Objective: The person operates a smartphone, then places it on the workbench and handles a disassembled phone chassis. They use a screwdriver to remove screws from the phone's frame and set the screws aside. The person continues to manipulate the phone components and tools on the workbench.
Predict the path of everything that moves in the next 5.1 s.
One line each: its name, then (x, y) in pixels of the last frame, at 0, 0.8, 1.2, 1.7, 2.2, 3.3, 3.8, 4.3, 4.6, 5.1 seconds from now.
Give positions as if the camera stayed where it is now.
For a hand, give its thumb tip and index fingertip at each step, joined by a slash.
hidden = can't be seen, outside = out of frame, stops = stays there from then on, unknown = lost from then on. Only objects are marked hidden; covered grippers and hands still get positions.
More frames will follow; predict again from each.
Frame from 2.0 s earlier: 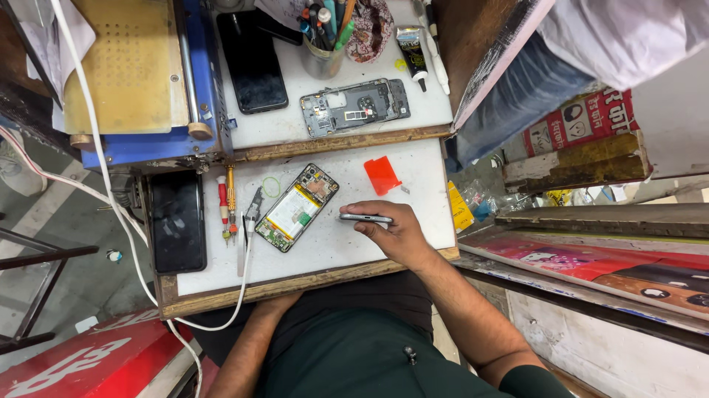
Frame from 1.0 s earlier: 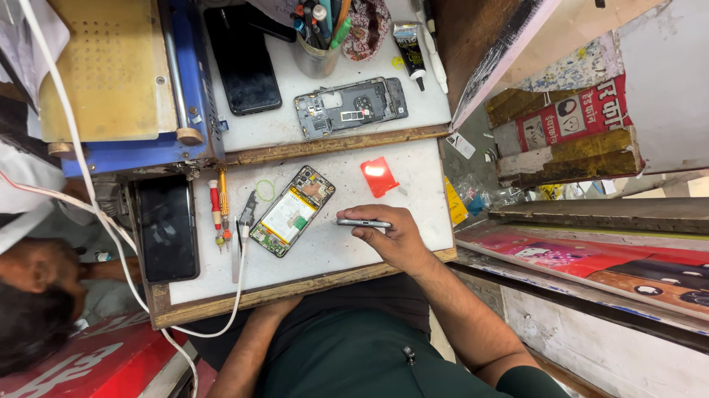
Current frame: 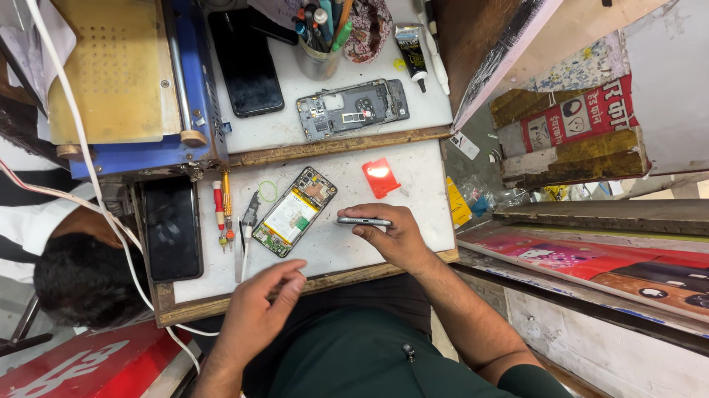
silver-edged smartphone: (364, 221) (366, 219) (365, 218) (364, 219) (364, 223) (363, 232) (374, 232) stops
blue precision screwdriver: hidden hidden hidden (13, 351) hidden (338, 209) (348, 210) (358, 211) (364, 212) (363, 218)
left hand: (300, 282)/(301, 262) (242, 263)/(244, 248) (113, 301)/(113, 293) (42, 315)/(12, 311) (116, 313)/(28, 341) (350, 225)/(316, 192) (362, 241)/(377, 221) (365, 228)/(378, 202) (367, 227)/(373, 195) (362, 228)/(375, 203)

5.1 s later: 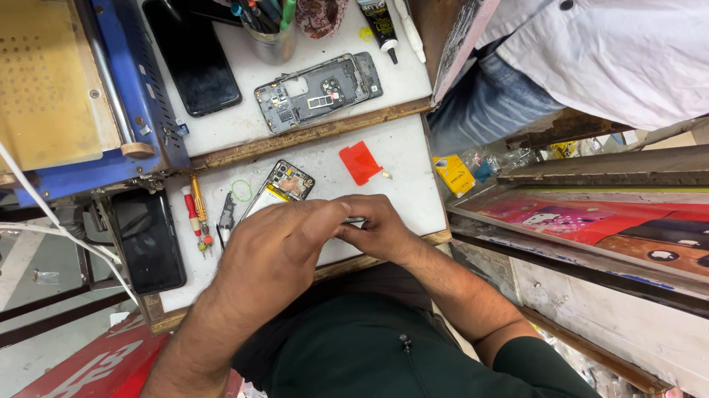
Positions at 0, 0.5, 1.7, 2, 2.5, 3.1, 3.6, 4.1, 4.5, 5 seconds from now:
silver-edged smartphone: (353, 220) (350, 217) (353, 212) (341, 228) (341, 233) (339, 226) (337, 222) (337, 217) (339, 225) (339, 225)
blue precision screwdriver: (325, 220) (327, 225) (248, 172) (230, 159) (246, 64) stops
blue screwdriver with white cap: outside outside outside outside outside outside outside (242, 134) (294, 217) (295, 216)
left hand: (330, 227)/(335, 204) (325, 224)/(347, 214) (328, 222)/(325, 200) (248, 173)/(223, 129) (228, 54)/(215, 23) outside outside (207, 112)/(189, 99) (282, 213)/(250, 203) (288, 216)/(256, 207)
right hand: (327, 232)/(325, 214) (331, 223)/(324, 209) (332, 223)/(327, 204) (331, 240)/(321, 223) (329, 247)/(321, 230) (328, 240)/(319, 222) (325, 235)/(316, 218) (327, 230)/(318, 213) (328, 238)/(321, 219) (329, 238)/(322, 219)

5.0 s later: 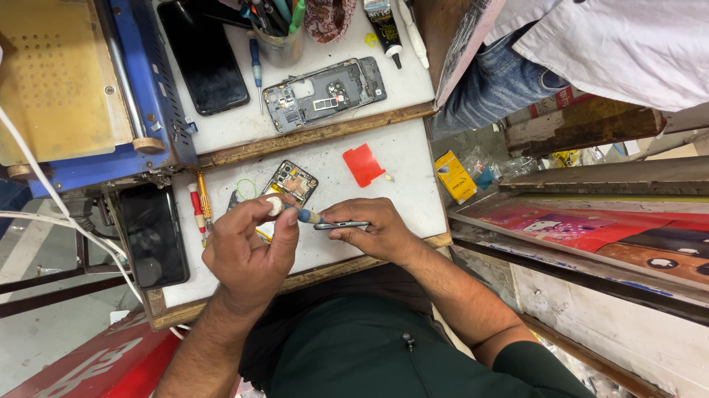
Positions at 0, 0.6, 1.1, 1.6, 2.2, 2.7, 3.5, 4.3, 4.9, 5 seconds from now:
silver-edged smartphone: (341, 226) (343, 225) (352, 224) (339, 222) (337, 225) (338, 225) (370, 261) (360, 247) (357, 254) (358, 253)
open phone chassis with white battery: (285, 189) (285, 189) (285, 189) (285, 189) (285, 189) (285, 189) (333, 199) (360, 179) stops
blue screwdriver with white cap: (299, 213) (307, 222) (336, 229) (258, 6) (285, 7) stops
grey-blue screwdriver with cream cap: hidden hidden hidden hidden outside outside hidden (198, 230) (321, 187) (312, 185)
small dark phone speaker cover: (233, 200) (233, 200) (233, 200) (233, 200) (233, 200) (233, 200) (233, 200) (233, 200) (336, 188) (332, 191)
left hand: (293, 213)/(261, 204) (309, 221)/(280, 217) (340, 235)/(330, 226) (273, 18)/(239, 2) outside outside (329, 218)/(318, 184) (209, 226)/(199, 212) (335, 192)/(327, 181) (325, 186)/(316, 171)
right hand: (331, 238)/(325, 218) (330, 238)/(324, 218) (334, 232)/(327, 215) (328, 235)/(319, 219) (326, 238)/(318, 222) (328, 238)/(319, 222) (367, 286)/(360, 269) (361, 264)/(352, 250) (353, 277)/(345, 261) (353, 274)/(346, 257)

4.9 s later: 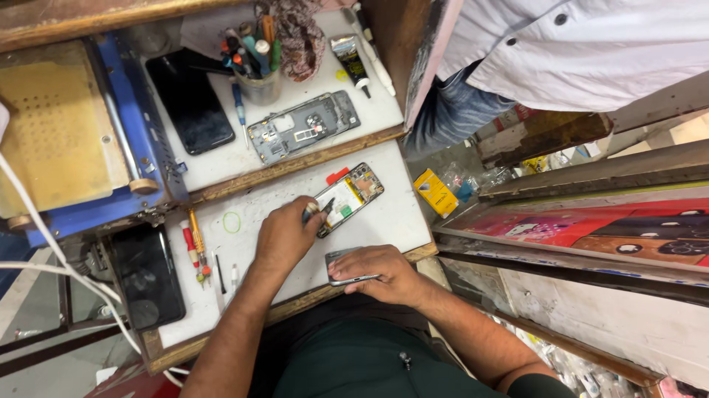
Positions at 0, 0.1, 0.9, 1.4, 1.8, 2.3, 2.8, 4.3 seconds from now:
silver-edged smartphone: (349, 270) (350, 269) (351, 258) (352, 261) (355, 261) (346, 265) (370, 329) (325, 251)
grey-blue screwdriver with cream cap: (309, 211) (300, 210) (308, 248) (311, 248) (341, 261) (294, 305) (326, 343) (252, 278)
left hand: (322, 215)/(313, 206) (312, 209)/(303, 197) (330, 258)/(284, 242) (333, 253)/(295, 241) (358, 264)/(340, 257) (317, 305)/(292, 289) (312, 365)/(319, 348) (268, 273)/(251, 261)
right hand: (348, 292)/(338, 277) (348, 289)/(339, 273) (339, 270)/(331, 252) (340, 274)/(331, 254) (344, 271)/(335, 255) (343, 285)/(327, 263) (371, 351)/(357, 340) (319, 263)/(309, 245)

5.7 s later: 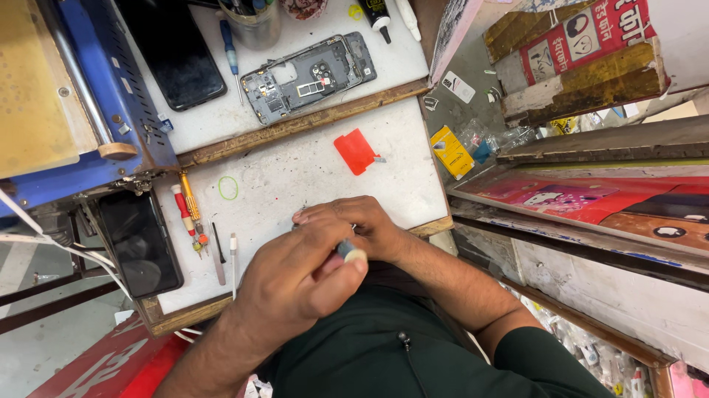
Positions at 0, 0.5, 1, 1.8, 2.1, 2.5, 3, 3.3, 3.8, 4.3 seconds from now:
silver-edged smartphone: (352, 227) (323, 225) (323, 227) (320, 229) (321, 229) (320, 229) (320, 229) (311, 213) (311, 198) (306, 204)
grey-blue screwdriver with cream cap: (349, 251) (267, 200) (181, 20) (220, 52) stops
green precision screwdriver: hidden hidden hidden hidden hidden hidden outside (139, 29) (239, 186) (243, 181)
left hand: (350, 258)/(358, 260) (296, 199)/(261, 191) (199, 33)/outside outside outside outside outside outside (246, 191)/(187, 172) (253, 190)/(205, 172)
right hand: (323, 241)/(307, 224) (319, 240)/(309, 221) (316, 241)/(305, 223) (313, 243)/(302, 226) (314, 243)/(303, 226) (312, 244)/(301, 226) (312, 243)/(299, 226) (305, 225)/(292, 208) (301, 210)/(290, 193) (300, 218)/(290, 203)

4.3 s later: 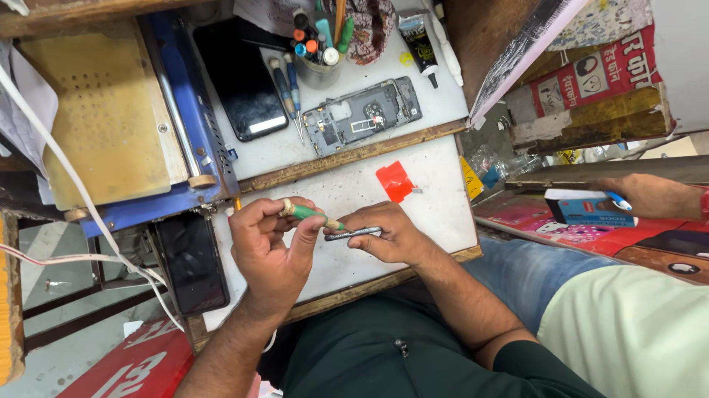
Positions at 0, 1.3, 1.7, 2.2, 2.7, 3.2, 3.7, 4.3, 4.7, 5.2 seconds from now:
silver-edged smartphone: (353, 233) (367, 235) (379, 233) (377, 231) (380, 251) (361, 244) (370, 237) (375, 241) (368, 249) (366, 254)
green precision screwdriver: (310, 214) (338, 231) (374, 243) (364, 219) (364, 244) (316, 231) (324, 226) (360, 252) (282, 153) hidden
left hand: (319, 223)/(278, 206) (353, 239)/(324, 227) (365, 249)/(365, 240) (374, 233)/(355, 211) (381, 256)/(357, 234) (340, 242)/(294, 225) (348, 240)/(303, 222) (366, 255)/(354, 251) (303, 165)/(268, 132) (324, 75)/(310, 36)
right hand: (348, 247)/(338, 231) (350, 250)/(345, 234) (353, 244)/(348, 233) (357, 242)/(356, 232) (362, 260)/(356, 248) (355, 258)/(351, 243) (358, 252)/(351, 236) (361, 255)/(357, 238) (363, 260)/(353, 246) (364, 268)/(350, 253)

